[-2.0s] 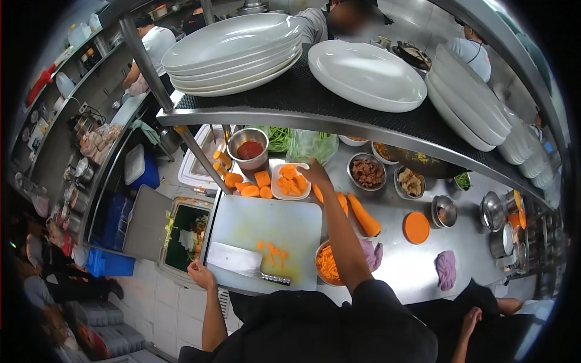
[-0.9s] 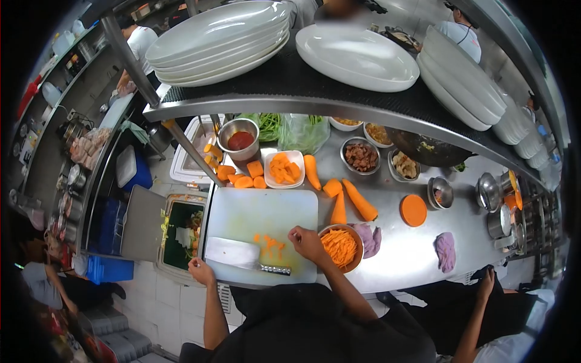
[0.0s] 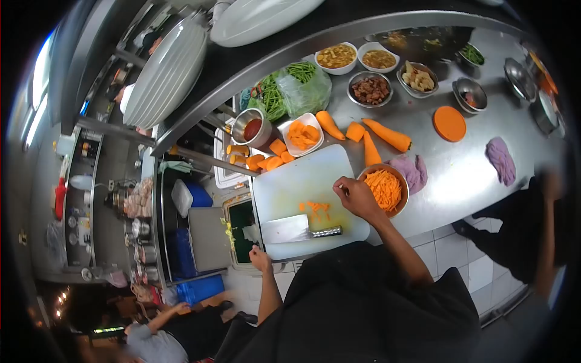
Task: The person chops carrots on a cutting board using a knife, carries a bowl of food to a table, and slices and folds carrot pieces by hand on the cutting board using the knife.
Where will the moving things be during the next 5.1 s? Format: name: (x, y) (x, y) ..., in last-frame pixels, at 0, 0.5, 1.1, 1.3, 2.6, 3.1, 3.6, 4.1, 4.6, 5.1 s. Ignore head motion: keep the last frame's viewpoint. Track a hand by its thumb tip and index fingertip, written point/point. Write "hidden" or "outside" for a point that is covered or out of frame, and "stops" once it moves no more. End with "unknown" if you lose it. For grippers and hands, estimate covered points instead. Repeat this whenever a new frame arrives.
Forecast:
white bowl of brown soup: (379, 59) (379, 59) (379, 59) (379, 59) (386, 68) (389, 73) (394, 80) (274, 241) (233, 343) (204, 349)
left hand: (255, 243)/(255, 247) (231, 225)/(233, 227) (261, 187)/(259, 186) (277, 187)/(265, 185) (290, 191)/(270, 190) (295, 188)/(282, 192) (291, 178)/(279, 183) (239, 269)/(249, 253) (229, 355)/(230, 348) (207, 361)/(208, 353)
right hand: (336, 187)/(339, 186) (345, 183)/(347, 180) (339, 130)/(336, 131) (336, 102)/(334, 102) (380, 66)/(384, 71) (372, 70)/(373, 68) (379, 99)/(377, 94) (294, 239)/(289, 223) (234, 336)/(233, 333) (188, 335)/(192, 332)

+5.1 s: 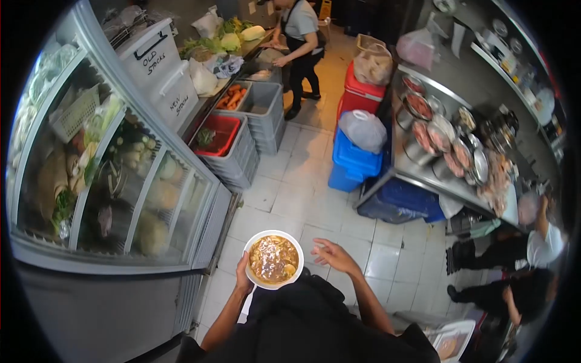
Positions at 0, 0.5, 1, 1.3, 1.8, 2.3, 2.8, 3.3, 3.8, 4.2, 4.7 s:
white bowl of brown soup: (273, 260) (291, 106) (327, 48) (335, 31) (355, 25) (364, 24) (350, 11) (336, 4) outside (322, 5) (314, 6)
left hand: (244, 250)/(259, 246) (272, 116)/(282, 121) (313, 55)/(321, 62) (322, 33)/(329, 40) (344, 9)/(345, 11) (339, 19)/(338, 21) (339, 12)/(339, 15) (330, 8)/(329, 9) (321, 3)/(321, 5) (317, 8)/(316, 9) (311, 8)/(309, 11)
right hand: (316, 247)/(314, 238) (312, 127)/(312, 124) (338, 71)/(339, 69) (345, 50)/(347, 50) (362, 36)/(365, 38) (371, 32)/(371, 31) (356, 16)/(356, 17) (341, 11)/(342, 12) (346, 13)/(346, 15) (359, 34)/(359, 35) (352, 27)/(350, 28)

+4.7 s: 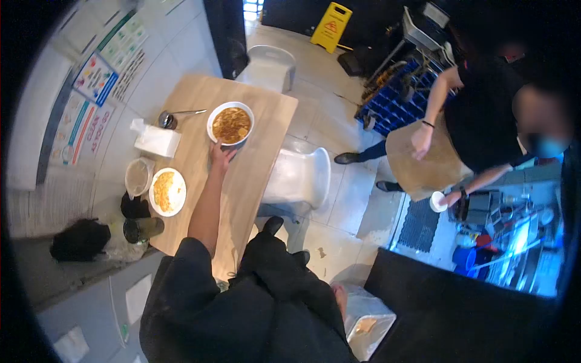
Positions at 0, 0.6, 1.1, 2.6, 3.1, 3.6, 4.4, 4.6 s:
left hand: (220, 134)/(219, 135) (298, 259)/(296, 257) (314, 314)/(313, 313) outside outside outside outside outside
right hand: (335, 283)/(330, 283) (304, 317)/(302, 314) (290, 344)/(289, 340) outside outside outside outside outside

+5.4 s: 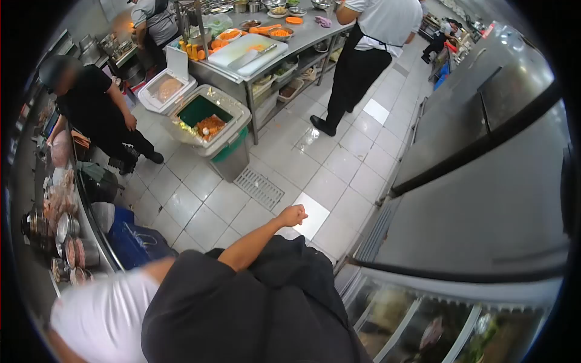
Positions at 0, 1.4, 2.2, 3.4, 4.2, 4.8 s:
steel cleaver knife: (251, 57) (256, 52) (277, 35) (274, 36) (275, 37) (279, 41)
small carrot slices: (258, 47) (262, 25) (263, 26) (263, 30) (264, 34) (256, 44)
left hand: (306, 213)/(301, 213) (257, 45)/(256, 44) (260, 46)/(260, 45) (262, 44)/(264, 43) (263, 44)/(263, 44) (267, 49)/(265, 48)
right hand: (328, 286)/(325, 290) (264, 54)/(259, 51) (290, 38)/(291, 40) (290, 41)/(286, 40) (289, 43)/(288, 42) (290, 48)/(286, 45)

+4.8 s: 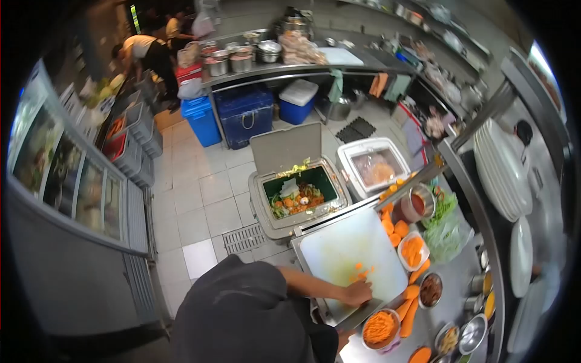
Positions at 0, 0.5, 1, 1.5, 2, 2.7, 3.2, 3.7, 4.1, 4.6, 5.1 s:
steel cleaver knife: (354, 319) (349, 321) (360, 315) (357, 321) (361, 317) (360, 322) (357, 315) (349, 323) (357, 324) (364, 319) (365, 325)
small carrot slices: (365, 283) (359, 288) (356, 292) (364, 295) (362, 289) (359, 280) (359, 280) (359, 279) (361, 304) stops
left hand: (359, 301)/(362, 299) (357, 301)/(359, 299) (358, 299)/(358, 299) (360, 304)/(361, 301) (356, 300)/(355, 299) (310, 117)/(277, 91) (354, 250)/(360, 246) (363, 277)/(365, 273) (363, 305)/(364, 301) (365, 301)/(367, 301) (359, 304)/(366, 301)
right hand: (339, 332)/(350, 330) (343, 331)/(360, 327) (341, 331)/(354, 330) (344, 331)/(355, 330) (345, 328)/(356, 326) (352, 324)/(357, 320) (344, 329)/(352, 329) (333, 336)/(340, 338) (341, 336)/(349, 338) (345, 334)/(352, 335) (346, 339)/(354, 340)

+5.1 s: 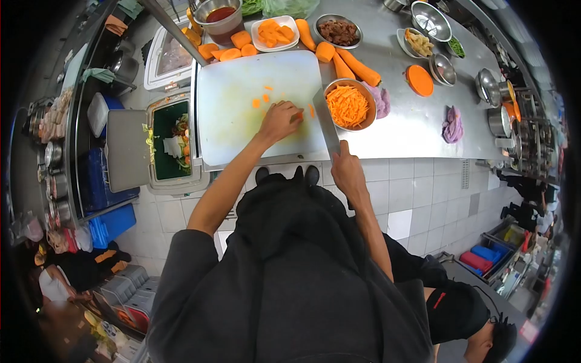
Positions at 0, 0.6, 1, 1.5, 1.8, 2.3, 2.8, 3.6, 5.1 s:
steel cleaver knife: (327, 124) (309, 127) (319, 129) (315, 129) stops
small carrot slices: (300, 115) (298, 116) (302, 115) (303, 116) (302, 115) (301, 115) (298, 116) (258, 114) (258, 114)
left hand: (301, 119)/(301, 109) (294, 114)/(296, 111) (298, 115)/(301, 112) (300, 114)/(303, 111) (299, 115)/(302, 114) (299, 114)/(302, 114) (298, 115)/(300, 113) (248, 103)/(245, 98) (204, 129)/(211, 129)
right hand: (335, 154)/(341, 146) (318, 158)/(322, 151) (325, 156)/(330, 149) (323, 163)/(325, 153) (319, 161)/(322, 151) (319, 162)/(323, 151) (319, 158)/(326, 150) (321, 158)/(326, 151) (323, 157)/(330, 146)

